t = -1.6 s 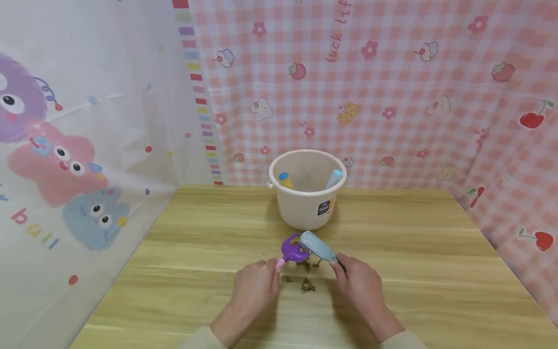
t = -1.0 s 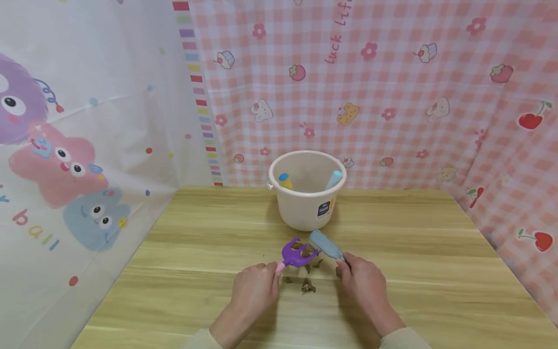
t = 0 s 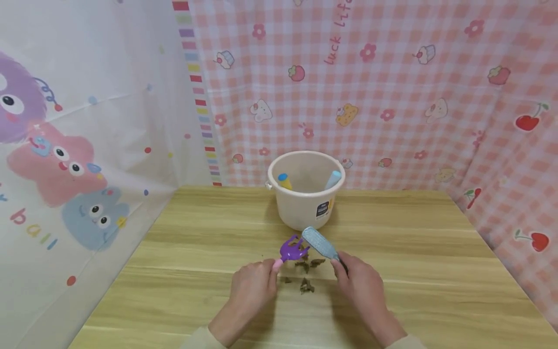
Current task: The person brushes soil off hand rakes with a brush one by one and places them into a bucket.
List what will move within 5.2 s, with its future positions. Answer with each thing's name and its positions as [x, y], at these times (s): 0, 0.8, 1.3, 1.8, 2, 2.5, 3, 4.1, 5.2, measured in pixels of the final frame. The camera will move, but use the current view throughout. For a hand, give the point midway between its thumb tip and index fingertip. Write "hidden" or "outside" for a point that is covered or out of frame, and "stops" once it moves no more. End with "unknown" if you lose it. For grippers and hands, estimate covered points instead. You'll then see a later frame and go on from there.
purple hand rake with pink handle: [287, 255] [288, 255] [287, 258] [294, 262] [295, 262] [298, 263] [300, 268] stops
light blue brush: [325, 248] [319, 251] [307, 259] [323, 248] [322, 246] [313, 251] [320, 246] [319, 253] [319, 256]
left hand: [275, 266] [277, 267] [280, 265] [285, 269] [285, 269] [290, 271] [290, 275] [286, 278] [287, 281]
right hand: [327, 257] [324, 257] [315, 260] [328, 254] [325, 254] [318, 257] [325, 250] [323, 258] [324, 261]

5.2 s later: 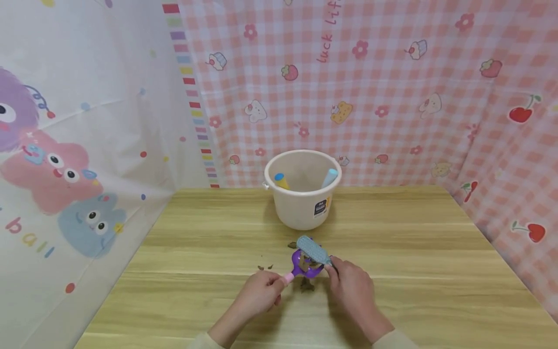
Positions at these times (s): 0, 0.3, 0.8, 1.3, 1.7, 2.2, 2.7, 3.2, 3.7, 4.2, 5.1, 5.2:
purple hand rake with pink handle: [297, 269] [296, 269] [297, 270] [296, 269] [298, 268] [295, 263] [293, 262] [294, 263] [296, 266] [293, 263] stops
light blue brush: [318, 254] [320, 252] [323, 255] [313, 259] [319, 257] [322, 249] [313, 259] [317, 256] [324, 253] [313, 260] [312, 254] [307, 260]
left hand: [287, 281] [286, 278] [286, 279] [283, 279] [288, 279] [286, 269] [285, 269] [285, 270] [285, 273] [284, 269] stops

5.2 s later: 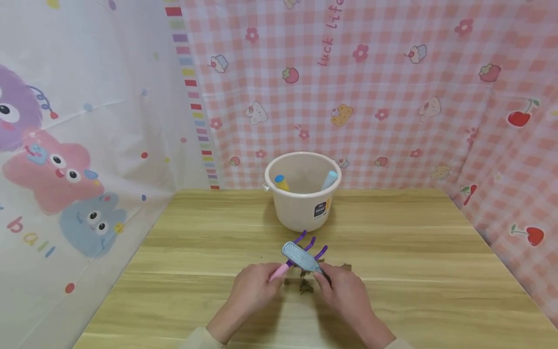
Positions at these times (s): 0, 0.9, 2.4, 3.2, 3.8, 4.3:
purple hand rake with pink handle: [290, 262] [285, 224] [296, 166] hidden hidden hidden
light blue brush: [307, 262] [349, 239] [352, 247] [355, 247] [364, 243] [386, 240]
left hand: [282, 268] [274, 233] [286, 169] [302, 177] [300, 183] [298, 187]
right hand: [313, 265] [350, 247] [351, 255] [354, 255] [364, 252] [387, 249]

